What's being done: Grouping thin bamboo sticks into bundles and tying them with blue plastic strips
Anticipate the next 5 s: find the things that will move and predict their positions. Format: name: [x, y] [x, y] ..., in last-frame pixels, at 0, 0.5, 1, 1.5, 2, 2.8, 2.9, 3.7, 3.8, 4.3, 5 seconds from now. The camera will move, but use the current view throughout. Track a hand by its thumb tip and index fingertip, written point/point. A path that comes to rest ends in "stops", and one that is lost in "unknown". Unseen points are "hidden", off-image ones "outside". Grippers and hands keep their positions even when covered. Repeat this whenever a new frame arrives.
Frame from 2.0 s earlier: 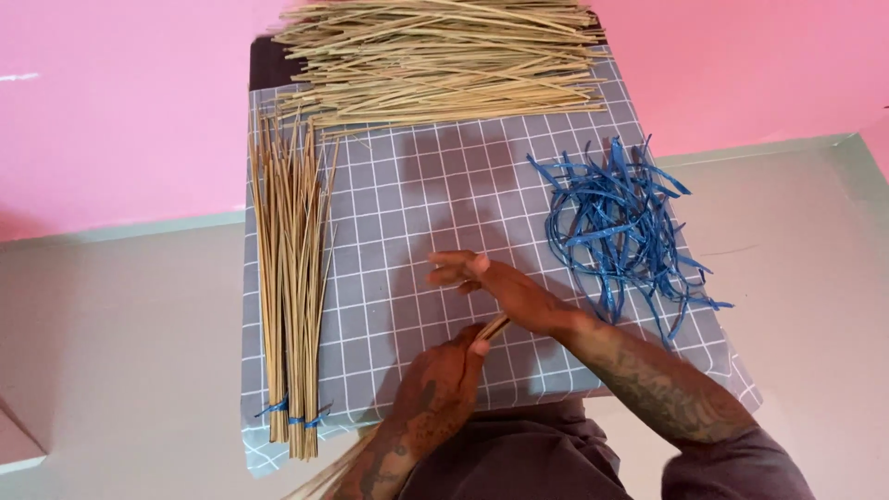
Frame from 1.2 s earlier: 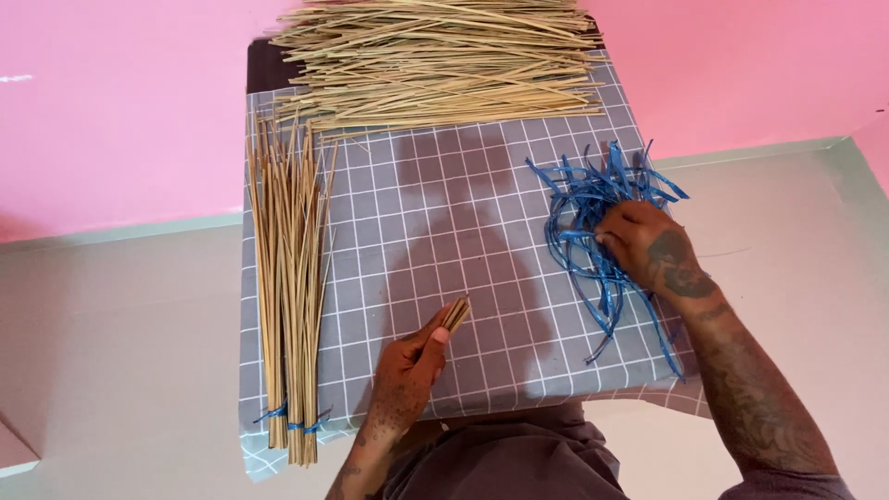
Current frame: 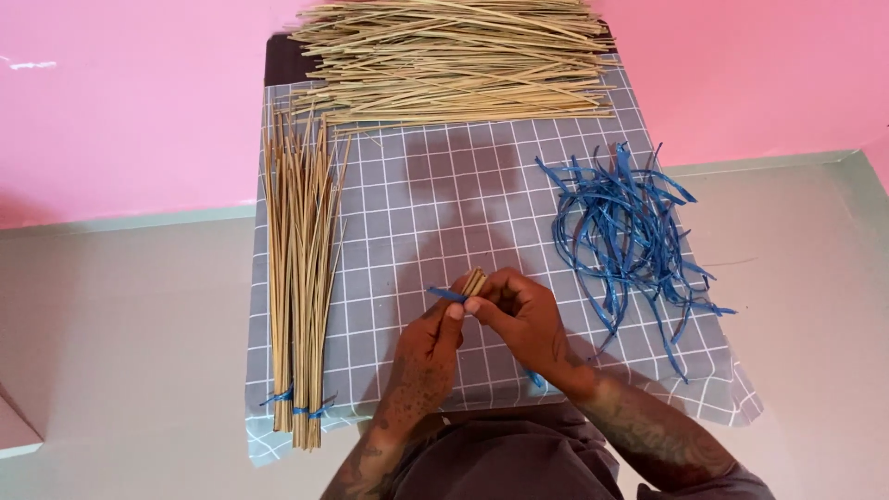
bundle of thin bamboo sticks: [471, 286] [487, 287] [486, 297] [489, 296] [469, 344] [476, 318] [474, 313] [477, 290] [456, 317] [398, 423] [486, 320]
blue plastic strip: [465, 299] [474, 295] [473, 308] [472, 305] [470, 316] [460, 313] [466, 315] [447, 299] [457, 310] [509, 349] [481, 325]
left hand: [456, 307]/[471, 285] [457, 302]/[476, 341] [464, 299]/[472, 354] [468, 318]/[478, 336] [471, 325]/[479, 349] [457, 313]/[472, 320] [456, 311]/[471, 317] [453, 298]/[464, 307] [442, 298]/[455, 309] [495, 343]/[506, 353] [472, 322]/[474, 328]
right hand: [471, 309]/[477, 303] [474, 302]/[474, 296] [477, 314]/[494, 249] [476, 312]/[470, 288] [479, 322]/[474, 313] [471, 322]/[466, 314] [476, 329]/[471, 300] [450, 322]/[453, 317] [468, 342]/[471, 339] [499, 311]/[509, 308] [501, 327]/[504, 329]

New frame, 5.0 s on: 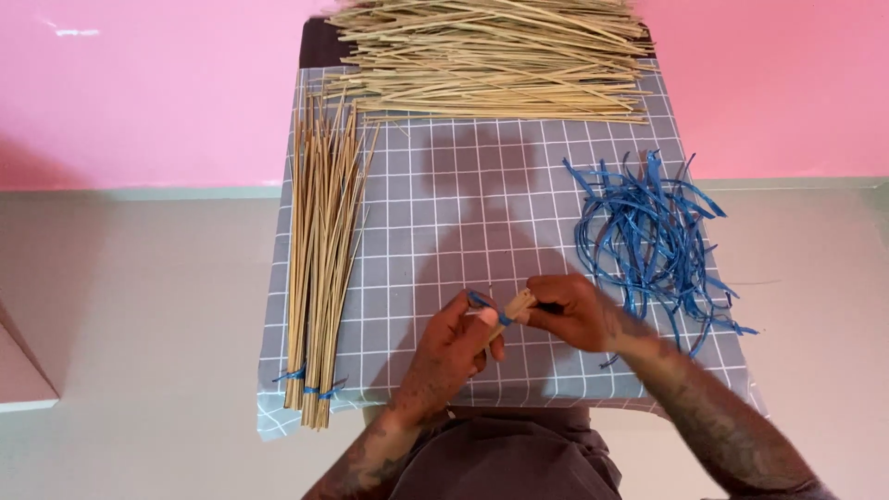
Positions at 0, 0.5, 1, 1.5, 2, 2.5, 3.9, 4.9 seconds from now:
bundle of thin bamboo sticks: [508, 314] [502, 323] [477, 332] [229, 368] [436, 155] [454, 173] [482, 199] [454, 198]
blue plastic strip: [503, 318] [492, 313] [486, 317] [502, 373] [529, 288] [515, 296] hidden [491, 300]
left hand: [494, 314]/[496, 321] [505, 325]/[502, 326] [475, 313]/[478, 315] [488, 375]/[521, 338] [525, 286]/[521, 268] [519, 290]/[517, 285] [494, 308]/[498, 303] [498, 311]/[493, 306]
right hand: [522, 322]/[525, 324] [503, 307]/[509, 309] [503, 329]/[503, 329] [522, 348]/[525, 349] [539, 292]/[531, 291] [520, 298]/[516, 297] [507, 314]/[498, 313] [504, 309]/[496, 309]

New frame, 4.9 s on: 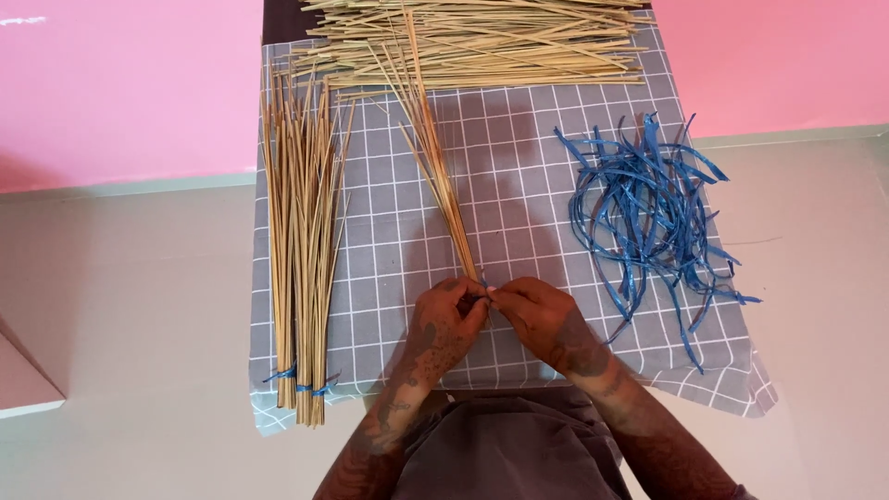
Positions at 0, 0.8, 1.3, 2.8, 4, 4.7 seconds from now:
bundle of thin bamboo sticks: [439, 181] [482, 173] [448, 176] [460, 184] [477, 207] [253, 190]
blue plastic strip: [483, 287] [483, 291] [480, 294] [474, 294] [467, 319] hidden
left hand: [492, 298]/[487, 293] [480, 295]/[483, 290] [476, 299]/[473, 294] [452, 287]/[454, 300] [487, 270]/[478, 247] [261, 290]/[247, 256]
right hand: [497, 297]/[489, 297] [495, 290]/[497, 299] [488, 287]/[490, 290] [491, 295]/[495, 300] [477, 317]/[493, 336] [498, 322]/[489, 322]

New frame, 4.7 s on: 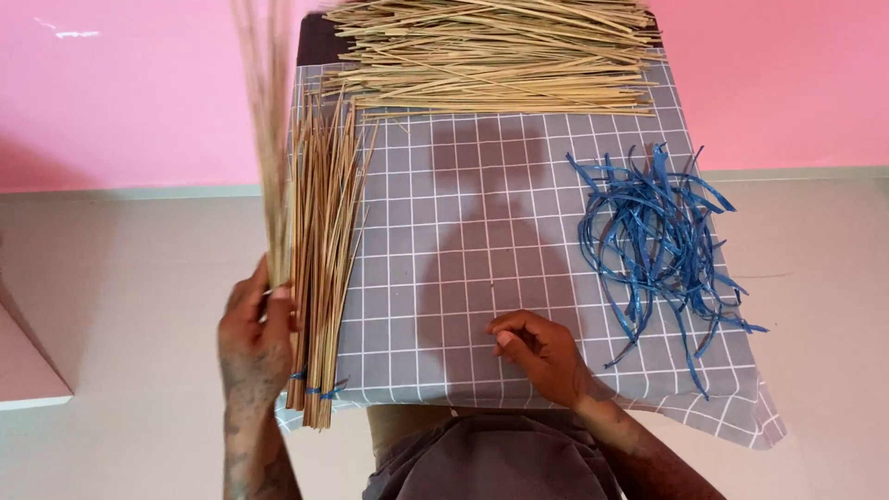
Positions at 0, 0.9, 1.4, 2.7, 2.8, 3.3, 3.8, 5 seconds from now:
bundle of thin bamboo sticks: [275, 194] [311, 249] [306, 256] [305, 264] stops
left hand: [281, 290]/[270, 257] [342, 322]/[295, 281] [357, 321]/[291, 271] [412, 291]/[374, 248] [424, 289]/[388, 246] [511, 229]/[498, 201] [494, 208]/[495, 194] [494, 207]/[496, 197]
right hand: [505, 334]/[496, 333] [519, 336]/[508, 331] [526, 333]/[515, 326] unknown

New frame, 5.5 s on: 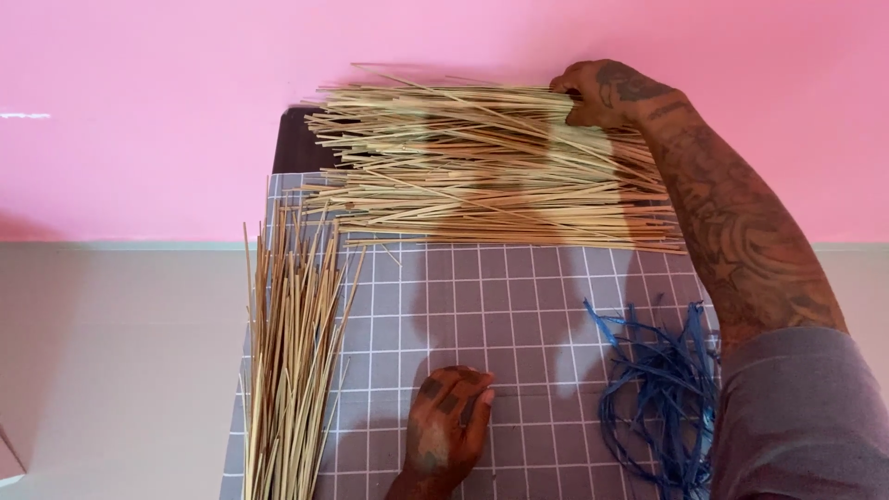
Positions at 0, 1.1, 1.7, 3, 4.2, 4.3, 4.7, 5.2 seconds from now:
bundle of thin bamboo sticks: [500, 94] [518, 92] [546, 73] [438, 150] [466, 217] [486, 218] [528, 214] [522, 242]
left hand: [489, 394]/[491, 381] [486, 386]/[487, 374] [488, 401]/[490, 390] [442, 210]/[382, 171] [432, 233]/[462, 210] [458, 245]/[471, 197] [487, 271]/[529, 235] [560, 317]/[560, 304]
right hand: [572, 124]/[553, 89] [565, 111]/[549, 78] [586, 69]/[590, 51] [513, 189]/[525, 163] [463, 300]/[475, 285] [465, 305]/[476, 290] [474, 304]/[474, 284] [465, 320]/[469, 297]

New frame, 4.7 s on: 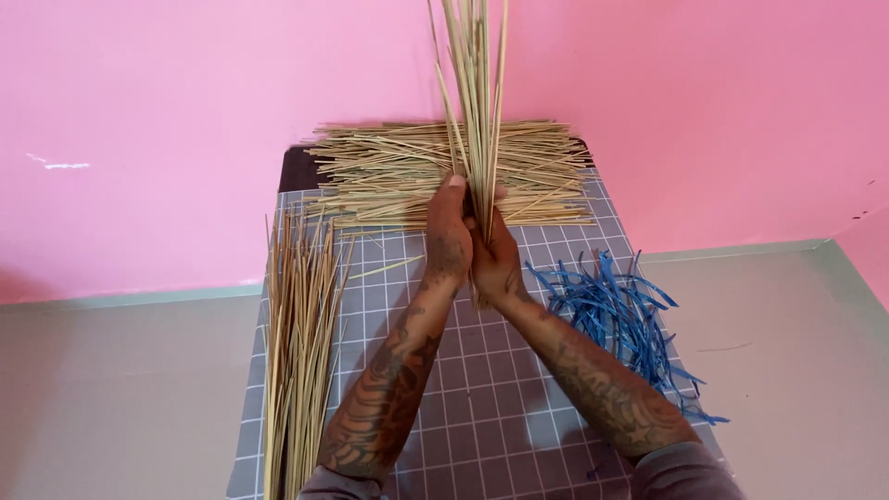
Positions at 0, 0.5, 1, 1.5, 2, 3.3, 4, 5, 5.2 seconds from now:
bundle of thin bamboo sticks: [481, 153] [480, 180] [489, 174] [491, 195] [476, 192] [484, 193] [461, 193] [467, 201] [480, 199]
left hand: [460, 180]/[482, 164] [506, 213]/[506, 210] [519, 204]/[513, 202] [528, 241]/[512, 248] [512, 242]/[497, 253] [502, 244]/[502, 267] [489, 222]/[497, 246] [513, 230]/[501, 247] [513, 233]/[500, 260]
right hand: [454, 219]/[453, 213] [449, 246]/[451, 236] [448, 272]/[452, 258] [452, 307]/[458, 290] [452, 315]/[451, 304] [565, 54]/[562, 55] [882, 206]/[883, 192] [486, 315]/[484, 296] [480, 305]/[479, 288]

